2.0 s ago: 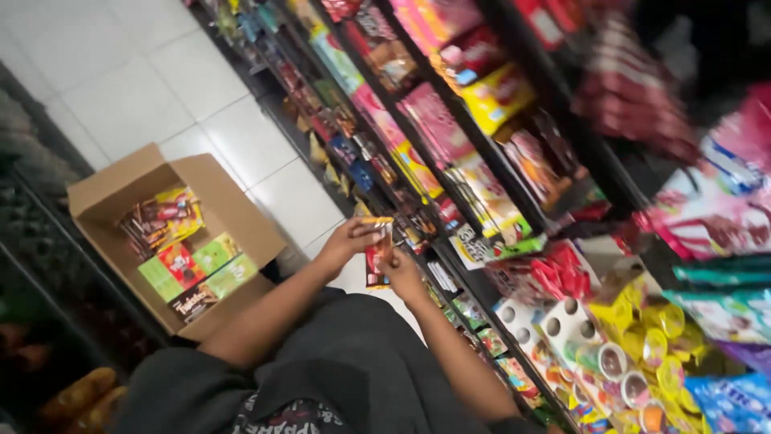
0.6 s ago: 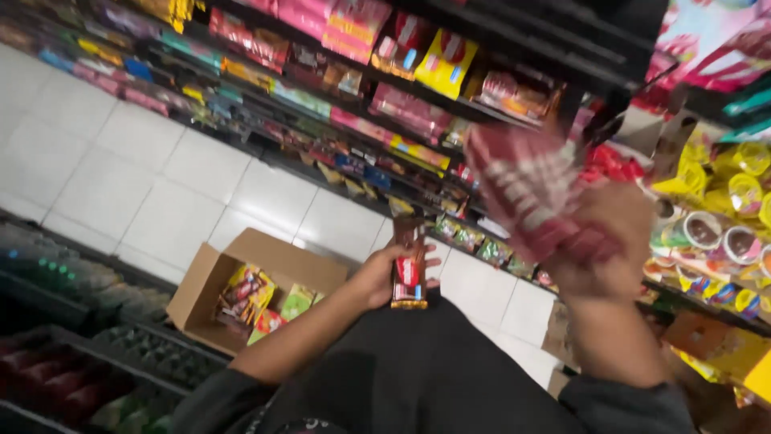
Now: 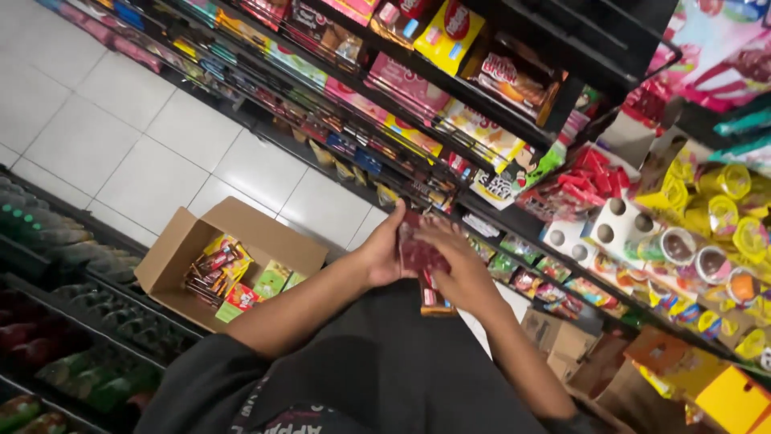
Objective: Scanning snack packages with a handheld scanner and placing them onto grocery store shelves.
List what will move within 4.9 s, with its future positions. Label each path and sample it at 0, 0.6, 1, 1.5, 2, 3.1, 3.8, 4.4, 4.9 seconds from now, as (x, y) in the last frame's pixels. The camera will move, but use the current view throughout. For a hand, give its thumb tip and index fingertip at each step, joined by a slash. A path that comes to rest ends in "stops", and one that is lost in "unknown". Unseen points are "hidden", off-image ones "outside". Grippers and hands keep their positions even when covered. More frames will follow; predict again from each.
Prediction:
red checkered cloth: (419, 247) (472, 279) (424, 248) outside outside stops
black handheld barcode scanner: hidden hidden hidden hidden outside (469, 242) (492, 240) (485, 225) (735, 23)
brown Nabati wafer pack: (431, 280) (416, 246) (409, 222) (403, 218) (391, 208) (409, 205) (424, 211) (415, 208) (379, 175)
left hand: (401, 199)/(443, 221) (404, 213)/(419, 216) (403, 193)/(434, 200) (402, 203)/(418, 195) (394, 213)/(394, 186) (407, 211)/(408, 188) (423, 216)/(425, 192) (415, 213)/(416, 186) (373, 174)/(381, 156)
right hand: (439, 267)/(420, 233) (487, 299)/(462, 273) (436, 263)/(425, 230) (570, 50)/(610, 0) outside (487, 268)/(493, 233) (505, 264)/(496, 238) (500, 252)/(496, 220) (702, 82)/(769, 41)

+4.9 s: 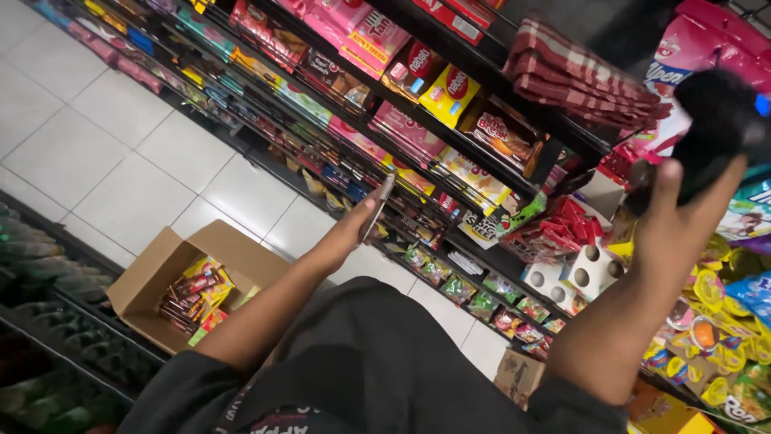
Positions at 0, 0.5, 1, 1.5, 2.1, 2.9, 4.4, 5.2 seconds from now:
black handheld barcode scanner: (711, 127) outside outside stops
brown Nabati wafer pack: (378, 207) (377, 192) (344, 116) (387, 76) (401, 63) (411, 54) (439, 57) (439, 57)
left hand: (374, 206)/(382, 189) (362, 212)/(363, 183) (328, 168)/(314, 112) (363, 94)/(357, 68) (393, 104)/(373, 51) (400, 122)/(397, 75) (428, 144)/(427, 104) (316, 285)/(313, 275)
right hand: (677, 165)/(730, 140) (659, 32)/outside (742, 27)/(739, 9) (708, 204)/(698, 189) (697, 254)/(687, 242) (677, 269)/(662, 258) (673, 273)/(657, 263) (290, 291)/(287, 284)

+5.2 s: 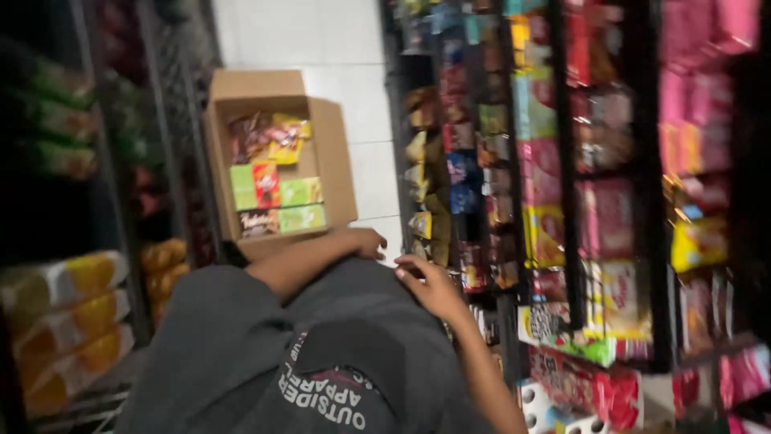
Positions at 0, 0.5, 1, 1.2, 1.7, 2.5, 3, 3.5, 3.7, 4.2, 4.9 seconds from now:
red checkered cloth: outside outside outside outside outside outside outside outside outside (558, 329) (620, 389)
brown Nabati wafer pack: hidden (283, 123) (294, 111) (280, 109) (262, 172) (427, 260) (531, 353) (564, 345) (568, 331) (558, 363) (586, 399)
left hand: (383, 260)/(383, 248) (304, 191)/(305, 192) (315, 122)/(309, 119) (301, 110)/(298, 112) (274, 175)/(273, 179) (422, 260)/(423, 244) (522, 341)/(520, 319) (546, 332)/(549, 316) (553, 327)/(549, 278) (555, 283)/(562, 333) (597, 330)/(599, 380)
right hand: (399, 272)/(397, 261) (324, 235)/(325, 230) (335, 254)/(336, 249) (333, 258)/(334, 254) (324, 277)/(327, 271) (409, 343)/(413, 327) outside outside outside (556, 355)/(579, 338) (585, 413)/(625, 395)

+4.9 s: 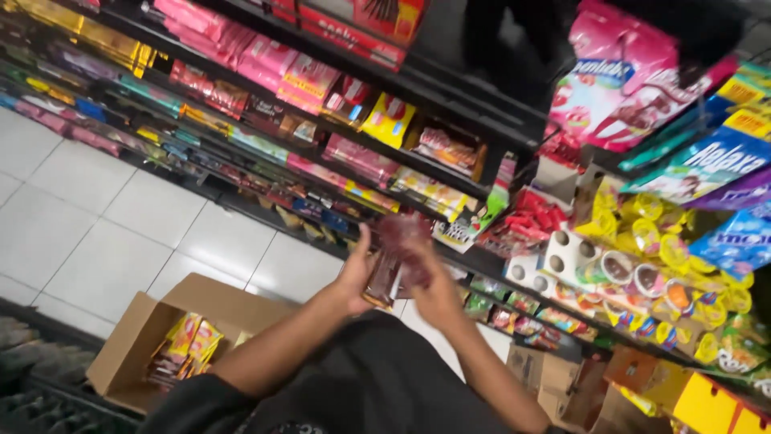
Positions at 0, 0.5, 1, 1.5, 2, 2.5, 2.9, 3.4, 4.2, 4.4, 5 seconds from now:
red checkered cloth: (406, 241) (553, 116) (483, 76) stops
black handheld barcode scanner: (518, 24) (518, 24) (518, 24) (649, 113) (490, 258) (438, 268) (582, 187) (563, 12) outside stops
brown Nabati wafer pack: (384, 275) (391, 237) (341, 242) (344, 205) (375, 215) (381, 240) (363, 237) (346, 195) (311, 166) (328, 123) (328, 91)
left hand: (368, 224)/(411, 244) (388, 221)/(403, 202) (331, 229)/(345, 218) (341, 222)/(350, 184) (369, 230)/(376, 188) (374, 259)/(386, 211) (351, 218)/(371, 208) (337, 210)/(343, 189) (298, 212)/(285, 181) (310, 173)/(301, 140) (330, 116)/(304, 74)
right hand: (410, 276)/(405, 243) (548, 163)/(566, 158) (598, 35)/(621, 7) (644, 137)/(678, 130) (496, 292)/(508, 244) (440, 291)/(444, 261) (545, 226)/(581, 185) (587, 37)/(603, 7) (679, 136)/(659, 126) (660, 197)/(648, 188) (698, 243)/(679, 243)

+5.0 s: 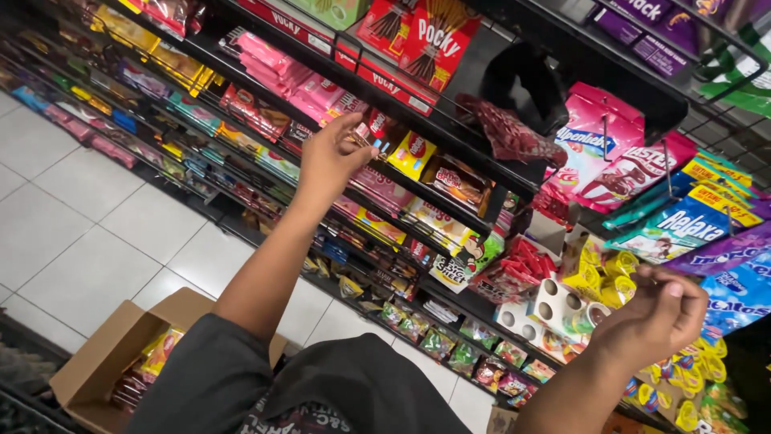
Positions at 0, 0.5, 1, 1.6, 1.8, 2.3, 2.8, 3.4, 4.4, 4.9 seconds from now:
left hand: (375, 150)/(357, 114) (376, 151)/(354, 119) (383, 160)/(355, 107) (384, 168)/(356, 121) (390, 171)/(362, 124) (394, 172)/(361, 128) (377, 155)/(340, 119) (354, 233)/(331, 220) (187, 365)/(180, 366) (181, 340)/(172, 341)
right hand: (680, 286)/(664, 286) (672, 293)/(657, 292) (669, 303)/(655, 303) (684, 293)/(670, 294) (692, 288)/(675, 290) (701, 279)/(687, 280) (697, 282)/(685, 282) (591, 286)/(583, 286) (253, 409)/(248, 405) (258, 389)/(255, 385)

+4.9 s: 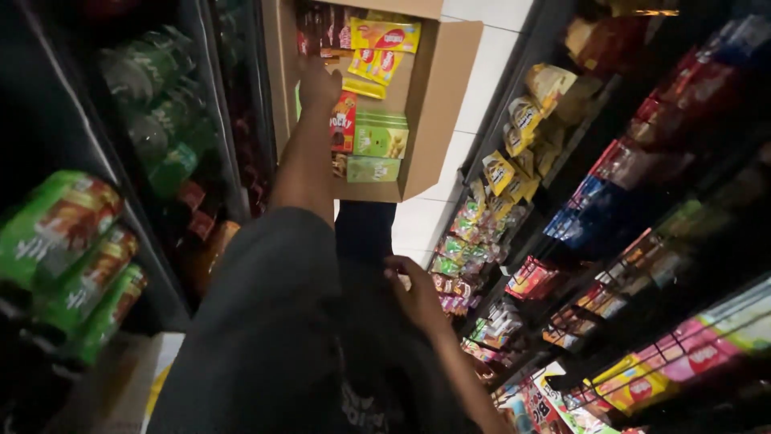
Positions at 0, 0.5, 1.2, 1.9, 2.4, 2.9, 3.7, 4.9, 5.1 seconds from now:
brown Nabati wafer pack: (308, 39) (304, 50) (308, 148) (401, 214) (517, 355) outside outside outside outside
left hand: (339, 74)/(330, 62) (329, 67)/(310, 45) (319, 147)/(305, 135) (406, 227)/(406, 212) (516, 369)/(518, 358) outside outside outside outside
right hand: (389, 271)/(389, 259) (388, 273)/(389, 261) (387, 289)/(391, 275) (525, 430)/(526, 410) outside outside outside outside outside

